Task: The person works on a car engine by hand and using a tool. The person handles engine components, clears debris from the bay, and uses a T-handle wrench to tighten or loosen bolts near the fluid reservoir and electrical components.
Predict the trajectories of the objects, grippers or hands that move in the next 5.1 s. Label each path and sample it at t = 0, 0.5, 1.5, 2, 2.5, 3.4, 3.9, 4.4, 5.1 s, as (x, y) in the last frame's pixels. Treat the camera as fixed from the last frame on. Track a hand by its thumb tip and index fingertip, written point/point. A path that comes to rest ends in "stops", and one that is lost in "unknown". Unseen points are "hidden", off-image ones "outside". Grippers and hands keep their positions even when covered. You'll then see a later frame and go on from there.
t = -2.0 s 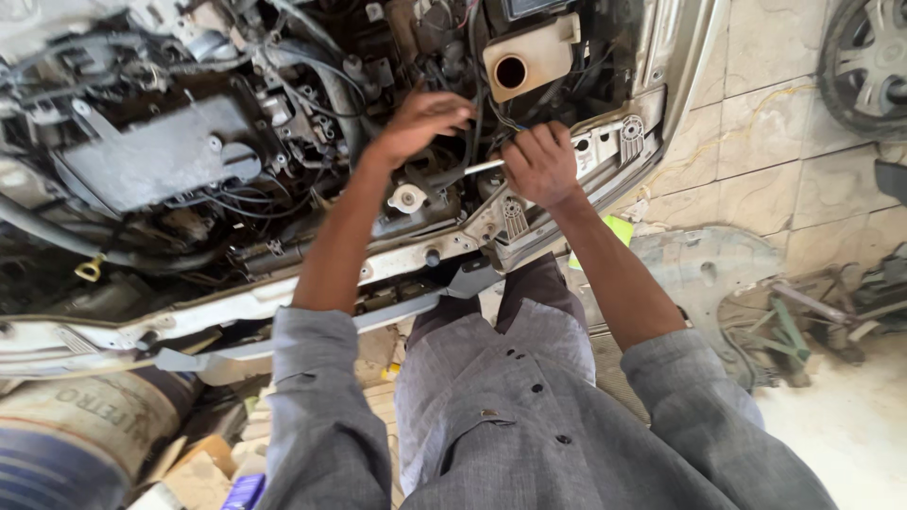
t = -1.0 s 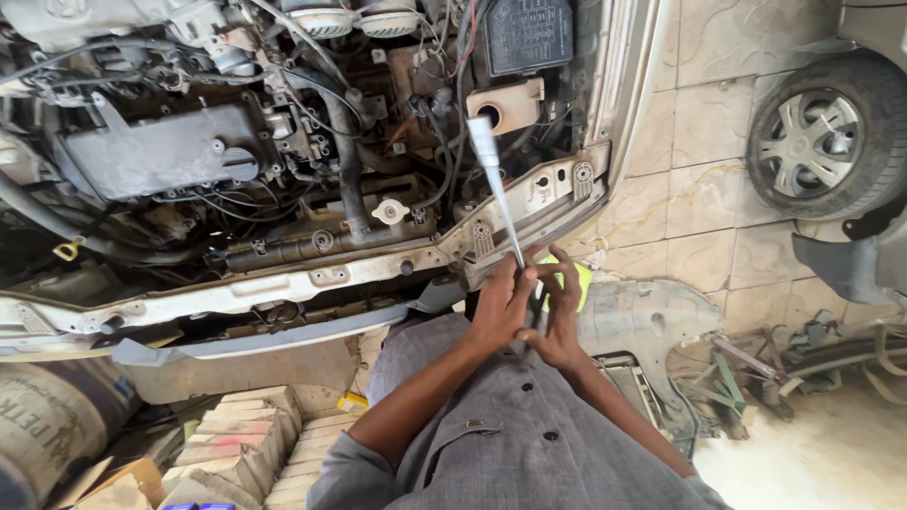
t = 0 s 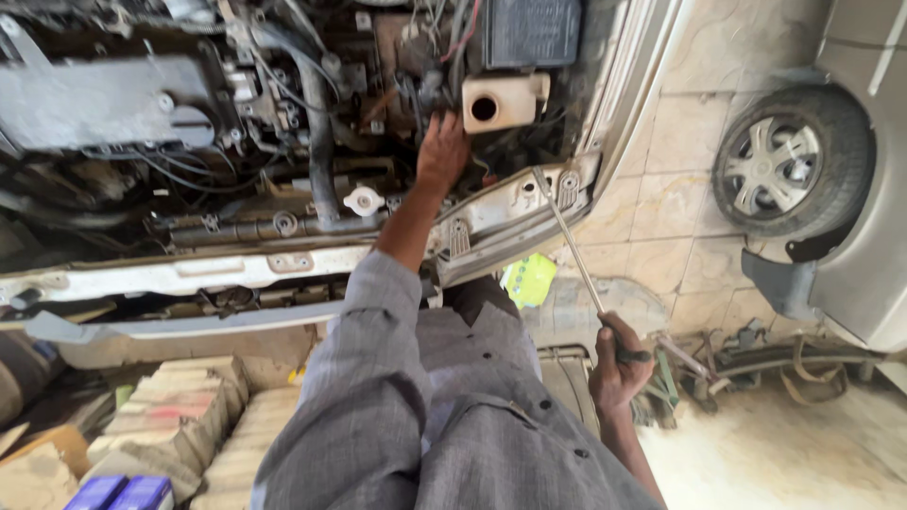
metal T-handle socket wrench: (577, 261) (576, 269) (484, 174) (483, 167) (469, 136) (471, 163) (473, 181) (479, 177) (490, 180)
left hand: (469, 148)/(465, 118) (469, 151)/(462, 113) (464, 162)/(462, 142) (467, 161)/(463, 130) (445, 156)/(426, 129) (468, 165)/(448, 156) (470, 192)/(452, 187) (494, 221)/(491, 200) (486, 193)/(474, 164)
right hand: (607, 328)/(605, 315) (607, 333)/(606, 320) (487, 178)/(488, 166) (478, 173)/(483, 162) (487, 146)/(498, 143) (489, 171)/(487, 150) (491, 176)/(494, 132) (487, 197)/(490, 177) (493, 178)/(521, 145)

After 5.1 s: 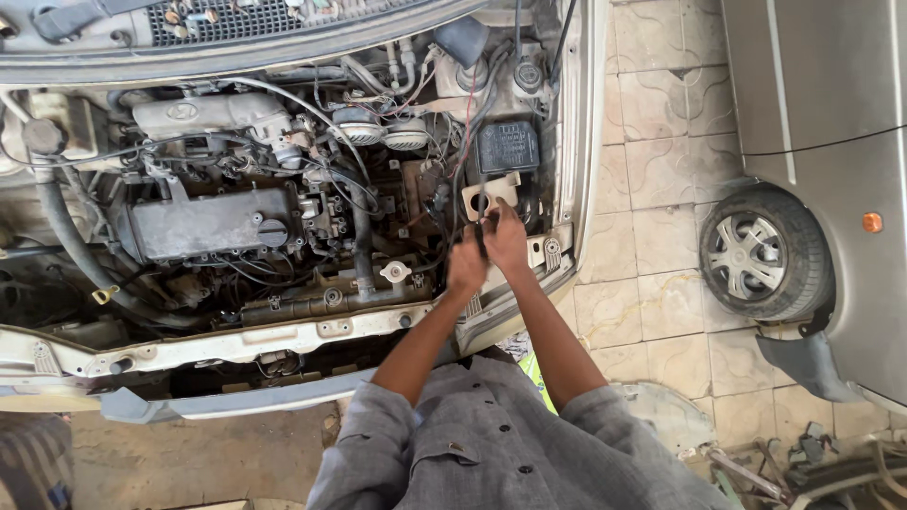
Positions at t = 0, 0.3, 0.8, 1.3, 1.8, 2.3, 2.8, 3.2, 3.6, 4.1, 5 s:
left hand: (480, 248)/(469, 228) (470, 244)/(454, 211) (481, 248)/(472, 251) (459, 244)/(458, 241) (470, 255)/(460, 233) (478, 260)/(473, 243) (476, 246)/(468, 226) (477, 236)/(472, 235) (464, 242)/(461, 204) (466, 235)/(461, 233) (469, 245)/(467, 237)
right hand: (481, 219)/(497, 196) (489, 226)/(486, 201) (488, 220)/(510, 205) (489, 239)/(478, 226) (490, 234)/(484, 210) (475, 231)/(483, 215) (495, 241)/(477, 222) (479, 219)/(494, 196) (484, 231)/(479, 204) (478, 222)/(498, 208) (478, 223)/(509, 198)

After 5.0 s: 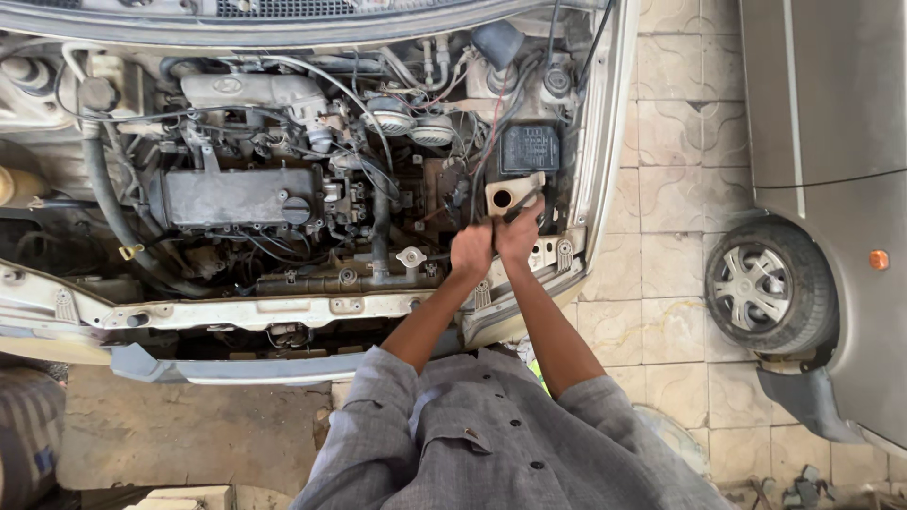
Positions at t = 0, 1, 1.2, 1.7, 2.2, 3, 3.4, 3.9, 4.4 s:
metal T-handle socket wrench: (500, 224) (501, 224) (492, 209) (493, 216) (479, 227) (494, 215) (492, 216) (496, 222) (513, 223)
left hand: (487, 239)/(486, 232) (497, 244)/(493, 240) (476, 225)/(468, 191) (475, 224)/(474, 221) (477, 234)/(473, 230) (500, 239)/(493, 231) (480, 219)/(473, 217) (498, 237)/(485, 224) (509, 254)/(505, 252)
right hand: (498, 217)/(529, 196) (505, 218)/(511, 194) (506, 217)/(495, 193) (510, 215)/(530, 195) (496, 219)/(478, 214) (502, 215)/(500, 200) (505, 215)/(498, 202) (514, 220)/(499, 215) (512, 224)/(529, 201)

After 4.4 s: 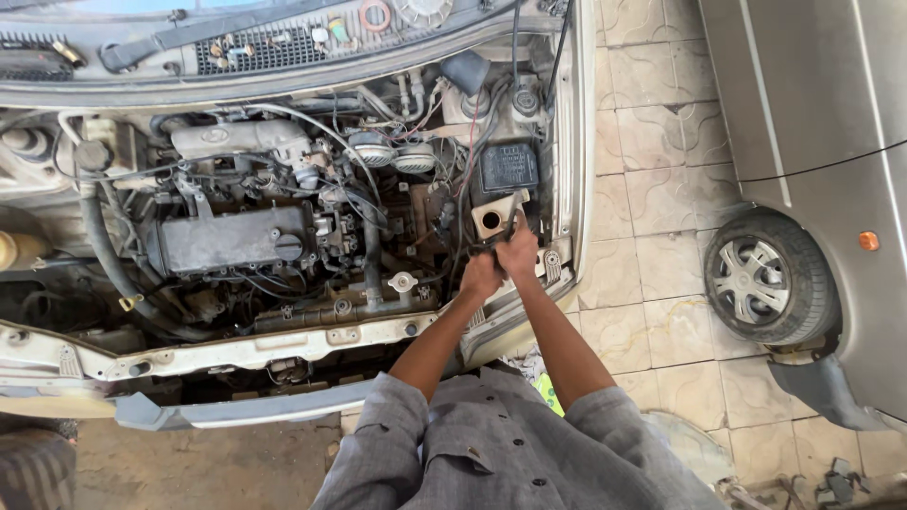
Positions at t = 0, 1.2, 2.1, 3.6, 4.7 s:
metal T-handle socket wrench: (500, 235) (491, 233) (484, 230) stops
left hand: (499, 265)/(496, 264) (487, 241)/(474, 242) (487, 245)/(481, 248) (483, 247)/(482, 250) (495, 252)/(482, 251)
right hand: (498, 236)/(513, 212) (510, 234)/(505, 218) (489, 220)/(515, 196) (475, 224)/(488, 209) (483, 225)/(477, 204)

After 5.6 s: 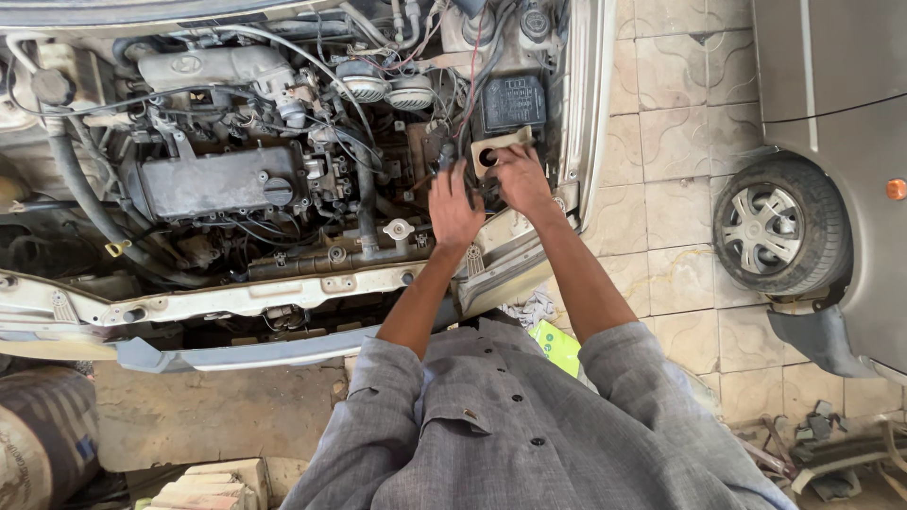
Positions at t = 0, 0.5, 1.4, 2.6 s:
metal T-handle socket wrench: (482, 184) (502, 187) (503, 164) (574, 194)
left hand: (477, 191)/(466, 165) (504, 211)/(498, 204) (466, 180)/(466, 168) (496, 149)/(495, 106)
right hand: (505, 184)/(489, 175) (496, 174)/(508, 158) (514, 153)/(513, 143) (620, 218)/(620, 203)

